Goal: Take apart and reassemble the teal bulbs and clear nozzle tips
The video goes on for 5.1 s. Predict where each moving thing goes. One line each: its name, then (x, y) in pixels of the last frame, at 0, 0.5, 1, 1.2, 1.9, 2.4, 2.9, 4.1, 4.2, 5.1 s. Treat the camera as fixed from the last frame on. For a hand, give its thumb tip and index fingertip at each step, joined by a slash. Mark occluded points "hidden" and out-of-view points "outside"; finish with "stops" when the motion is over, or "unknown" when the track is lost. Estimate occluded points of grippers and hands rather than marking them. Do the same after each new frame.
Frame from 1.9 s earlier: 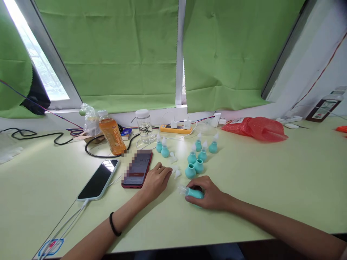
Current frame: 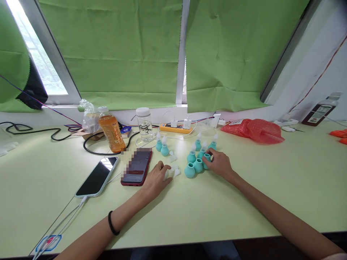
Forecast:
teal bulb: (207, 162) (211, 176) stops
teal bulb: (201, 154) (201, 154) (206, 150) (220, 156) (196, 196) (195, 191) (195, 186) (198, 188) (197, 189) (198, 199)
white nozzle tip: (204, 144) (209, 142) (215, 139) (229, 144) (178, 190) hidden hidden hidden hidden hidden
clear nozzle base: hidden hidden hidden (225, 149) (185, 192) (182, 183) (182, 182) (183, 183) (181, 184) (185, 203)
left hand: (170, 177)/(171, 169) (170, 175)/(170, 169) (172, 174)/(171, 169) (173, 174)/(173, 169) (180, 179)/(174, 200) (174, 175)/(177, 170) (179, 182)/(185, 178) (172, 172)/(173, 173) (172, 172)/(174, 173) (186, 198)/(183, 207)
right hand: (204, 157)/(206, 157) (205, 153)/(208, 145) (206, 152)/(206, 143) (216, 157)/(216, 149) (194, 202)/(180, 203) (190, 193)/(185, 180) (191, 188)/(187, 187) (192, 188)/(192, 185) (191, 190)/(190, 187) (196, 216)/(189, 202)

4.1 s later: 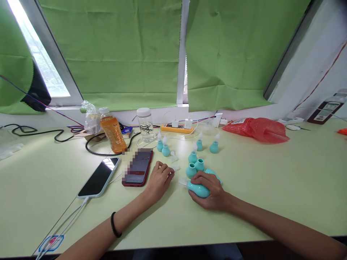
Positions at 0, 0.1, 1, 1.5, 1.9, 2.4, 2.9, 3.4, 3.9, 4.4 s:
teal bulb: (213, 175) (213, 175) (213, 175) (213, 175) (213, 175) (213, 175) (224, 167) (216, 158) stops
teal bulb: (199, 189) (198, 190) (199, 200) (213, 171) (208, 158) stops
teal bulb: (214, 147) (214, 147) (214, 147) (214, 147) (214, 147) (214, 147) (214, 147) (214, 147) (214, 147) (217, 139)
white nozzle tip: (217, 137) (217, 137) (217, 137) (217, 137) (217, 137) (217, 137) (217, 137) (217, 137) (217, 137) (231, 130)
clear nozzle base: (184, 183) (182, 185) (186, 204) hidden hidden hidden hidden hidden hidden hidden
left hand: (173, 173)/(174, 174) (173, 173)/(175, 173) (187, 200)/(184, 208) (183, 189)/(179, 188) (176, 182)/(177, 178) stops
right hand: (193, 189)/(193, 185) (192, 192)/(191, 188) (198, 218)/(190, 204) (218, 174)/(208, 164) (208, 155)/(212, 154) (211, 167)/(214, 164) (223, 170)/(217, 162) (220, 160)/(220, 152) (222, 151)/(223, 141) (221, 139)/(224, 131)

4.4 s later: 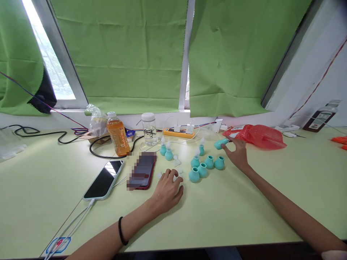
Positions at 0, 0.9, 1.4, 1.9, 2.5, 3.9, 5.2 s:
teal bulb: (220, 144) (201, 199) (204, 202) (201, 195) stops
white nozzle tip: (233, 136) (185, 192) (181, 187) hidden hidden hidden hidden
clear nozzle base: (228, 139) (191, 195) (192, 195) (189, 190) (191, 185) stops
left hand: (182, 186)/(184, 182) (186, 180)/(180, 196) (182, 176)/(180, 196) (177, 182)/(180, 182) (186, 190)/(191, 187) (187, 192)/(187, 187) (185, 187)/(187, 187)
right hand: (223, 144)/(226, 137) (199, 203)/(192, 205) (201, 203)/(196, 205) (195, 197)/(192, 188) (194, 187)/(195, 182) (194, 192)/(196, 188) (195, 198)/(195, 190)

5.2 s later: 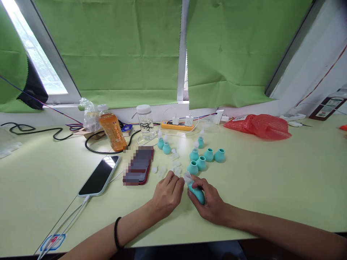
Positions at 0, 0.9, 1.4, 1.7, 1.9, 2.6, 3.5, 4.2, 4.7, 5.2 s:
teal bulb: (197, 193) (200, 188) (201, 186) (198, 191) (198, 195) (201, 200) (213, 167) (212, 164) stops
teal bulb: (194, 155) (194, 155) (194, 155) (194, 155) (194, 155) (194, 155) (194, 155) (194, 155) (198, 146) (185, 202)
white nozzle tip: (196, 144) (196, 144) (196, 144) (196, 144) (196, 144) (196, 144) (196, 144) (210, 145) (223, 145) (177, 188)
clear nozzle base: (188, 178) (190, 178) (188, 177) (183, 187) (182, 192) (192, 207) hidden hidden hidden hidden
clear nozzle base: hidden hidden hidden hidden hidden hidden hidden hidden (212, 145) (185, 183)
left hand: (181, 182)/(183, 182) (175, 175)/(175, 179) (171, 188)/(173, 184) (176, 185)/(179, 177) (188, 195)/(181, 194) (190, 201)/(184, 213) (177, 184)/(181, 178) (181, 184)/(181, 175) (178, 179)/(179, 170) (181, 190)/(179, 189)
right hand: (192, 193)/(191, 186) (194, 187)/(195, 175) (194, 186)/(191, 175) (190, 194)/(190, 183) (188, 200)/(190, 190) (207, 212)/(198, 203) (219, 166)/(212, 162) (201, 152)/(194, 145) (203, 156)/(204, 149) (182, 211)/(175, 204)

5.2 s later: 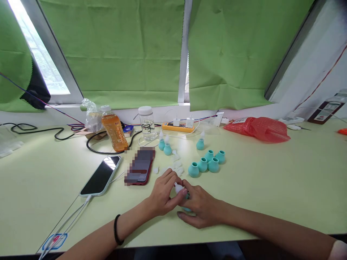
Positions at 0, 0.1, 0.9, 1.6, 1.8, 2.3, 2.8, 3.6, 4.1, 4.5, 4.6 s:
teal bulb: (186, 202) (184, 198) (194, 183) (192, 190) (192, 189) (192, 190) (192, 191) (193, 186) (189, 194) (190, 205) (191, 210)
white nozzle tip: (178, 188) (172, 184) hidden hidden hidden hidden hidden hidden hidden hidden hidden
clear nozzle base: (187, 183) (180, 192) (184, 173) (184, 175) (184, 175) (185, 175) (184, 176) (184, 176) (178, 188) (177, 196) (170, 186)
left hand: (183, 190)/(181, 189) (181, 180)/(175, 190) (173, 172)/(177, 163) (179, 179)/(183, 176) (177, 179)/(182, 178) (179, 177)/(183, 174) (178, 180)/(179, 181) (174, 173)/(174, 176) (180, 177)/(177, 186) (184, 180)/(170, 195) (180, 173)/(168, 191)
right hand: (183, 211)/(177, 204) (184, 208)/(179, 208) (185, 187)/(188, 173) (188, 177)/(187, 178) (188, 178)/(188, 179) (188, 179)/(188, 179) (186, 181)/(187, 181) (187, 186)/(187, 177) (183, 198)/(180, 196) (185, 210)/(180, 206) (187, 212)/(181, 208)

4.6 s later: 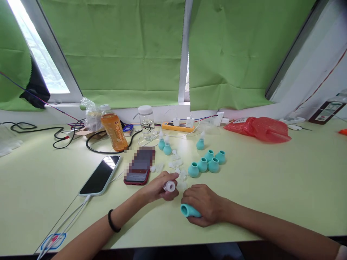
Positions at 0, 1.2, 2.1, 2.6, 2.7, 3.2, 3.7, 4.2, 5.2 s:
teal bulb: (190, 211) (193, 156) stops
teal bulb: (201, 144) (201, 144) (191, 200) (190, 200) (193, 196) (195, 192) (194, 191) (195, 190) (196, 196)
white nozzle tip: (203, 134) hidden (171, 188) hidden hidden hidden hidden hidden hidden
clear nozzle base: hidden hidden (177, 191) (176, 190) (180, 184) (186, 176) (184, 174) (185, 173) (184, 179)
left hand: (179, 174)/(167, 192) (179, 183)/(183, 174) (179, 173)/(170, 192) (175, 170)/(175, 160) (173, 168)/(176, 161) (182, 177)/(183, 178) (182, 176)/(183, 176) (178, 178)/(182, 177) (178, 185)/(179, 185)
right hand: (186, 213)/(181, 209) (200, 140)/(199, 136) (192, 208)/(185, 208) (191, 209)/(183, 207) (191, 203)/(185, 193) (190, 185)/(191, 182) (191, 175)/(183, 189) (191, 174)/(181, 184) (190, 178)/(184, 189)

